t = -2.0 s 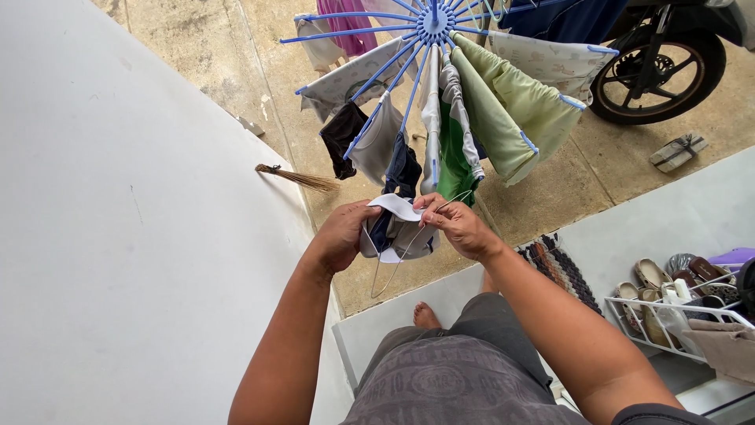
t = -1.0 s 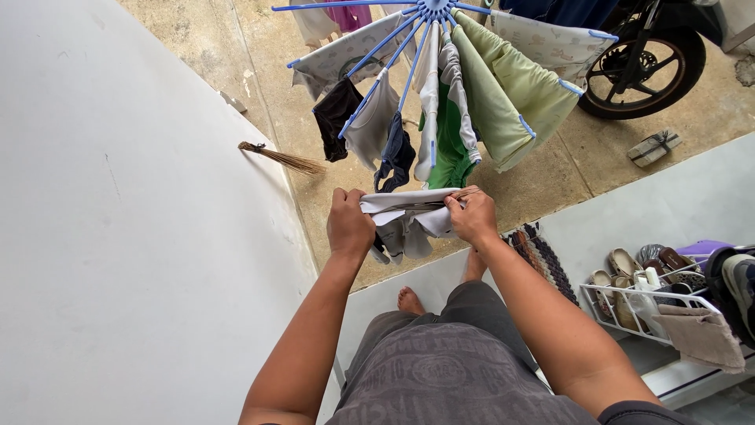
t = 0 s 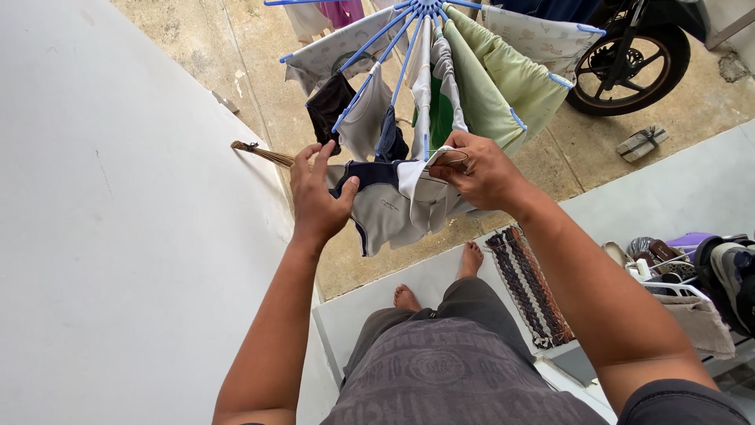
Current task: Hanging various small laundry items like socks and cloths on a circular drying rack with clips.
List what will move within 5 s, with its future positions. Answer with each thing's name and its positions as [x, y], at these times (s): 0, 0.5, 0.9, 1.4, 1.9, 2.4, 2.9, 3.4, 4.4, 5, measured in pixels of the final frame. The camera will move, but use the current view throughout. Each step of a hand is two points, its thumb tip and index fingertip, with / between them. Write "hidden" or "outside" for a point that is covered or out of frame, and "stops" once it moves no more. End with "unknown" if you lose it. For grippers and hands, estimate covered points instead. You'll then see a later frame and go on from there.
grey and navy polo shirt on a wire hanger: [395, 203] [430, 189] [432, 183] [465, 180] [598, 167] [716, 127] [736, 93] [736, 71] [735, 40] outside
left hand: [355, 178]/[331, 142] [343, 150]/[351, 154] [349, 127]/[358, 132] [361, 133]/[361, 151] [427, 136]/[422, 148] [560, 46]/[563, 36] outside outside outside outside
right hand: [429, 169]/[433, 175] [487, 157]/[493, 165] [489, 163]/[491, 155] [539, 127]/[532, 145] [705, 105]/[690, 107] outside outside outside outside outside

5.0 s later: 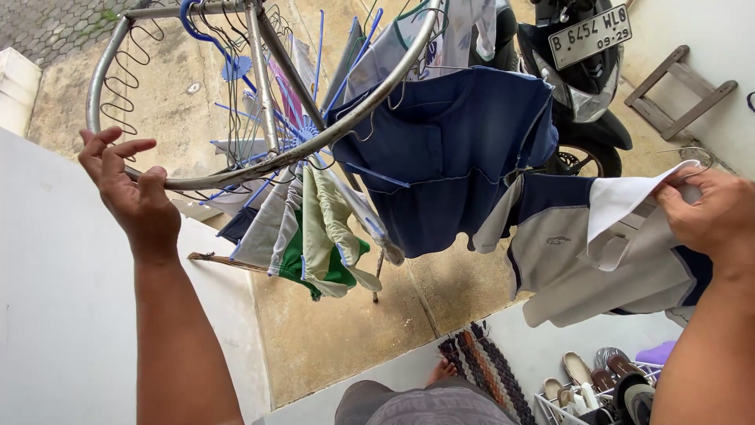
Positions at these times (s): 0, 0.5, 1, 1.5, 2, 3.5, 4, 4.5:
grey and navy polo shirt on a wire hanger: [590, 246] [621, 255] [607, 231] [591, 234] [598, 231] [507, 271] [488, 293] [477, 201]
round metal drying rack: [265, 71] [257, 62] [259, 53] [258, 54] [260, 60] [276, 56] [278, 58] [285, 53]
left hand: [151, 174]/[155, 150] [127, 166]/[89, 144] [232, 108]/[230, 67] [350, 132]/[345, 115] [269, 142]/[255, 176] [256, 158]/[253, 126] [329, 183]/[321, 141] [326, 150]/[308, 138]
right hand: [659, 186]/[661, 184] [697, 200]/[692, 199] [689, 186]/[692, 188] [676, 182]/[680, 186] [687, 182]/[681, 176] [529, 217]/[524, 221] [489, 227]/[486, 225] [460, 106]/[470, 112]

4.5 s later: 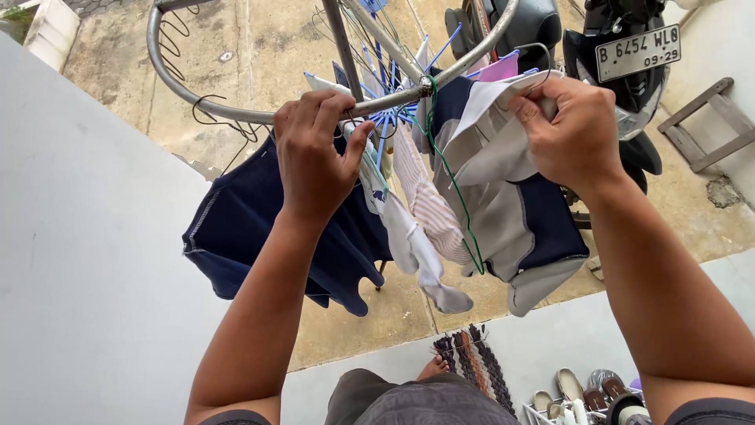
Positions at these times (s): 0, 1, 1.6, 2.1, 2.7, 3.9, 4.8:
grey and navy polo shirt on a wire hanger: [507, 195] [479, 204] [476, 173] stops
round metal drying rack: [334, 24] [324, 26] [313, 34] [297, 24] [288, 35] [287, 42] [295, 38]
green wire hanger: [451, 177] [451, 177] [368, 192] [368, 182] [317, 197] [234, 258] [285, 203]
left hand: [369, 121]/[354, 107] [290, 139]/[289, 110] [294, 137]/[290, 107] [296, 138]/[293, 107] [288, 138]/[283, 107] [289, 140]/[282, 107] [299, 143]/[285, 99]
right hand: [507, 96]/[515, 105] [475, 108]/[486, 93] [390, 193]/[398, 162] [419, 193]/[424, 164] [402, 215]/[407, 185] [404, 311]/[416, 274] [382, 216]/[392, 199]

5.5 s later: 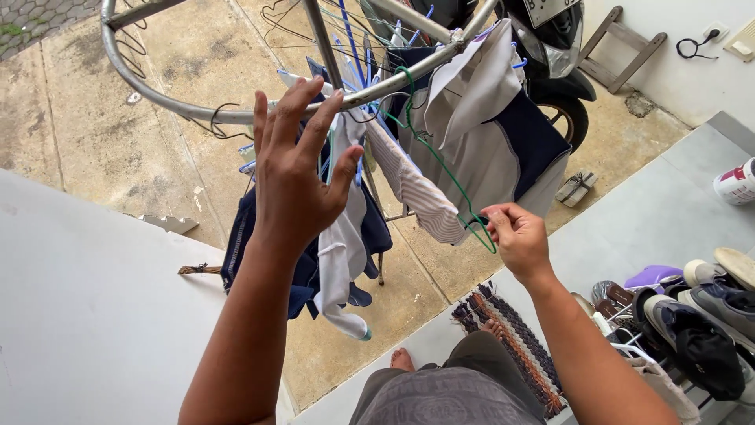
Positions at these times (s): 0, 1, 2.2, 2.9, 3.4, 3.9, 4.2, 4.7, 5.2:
round metal drying rack: [307, 24] outside [306, 19] [314, 26] [322, 19] [333, 3] outside [327, 9] [326, 25]
green wire hanger: [439, 163] [466, 103] [466, 103] [466, 103] [466, 103] hidden hidden hidden hidden
left hand: [358, 143]/[342, 96] [656, 247]/[642, 231] [352, 112]/[326, 115] [259, 82]/[250, 85] [312, 138]/[308, 100] [424, 113]/[418, 54] [470, 90]/[476, 20] [253, 128]/[248, 113] [322, 130]/[291, 101]
right hand: [492, 211]/[480, 215] [553, 225]/[558, 234] [386, 163]/[357, 111] [430, 84]/[418, 64] [480, 13]/outside outside [469, 29]/[452, 19] outside outside

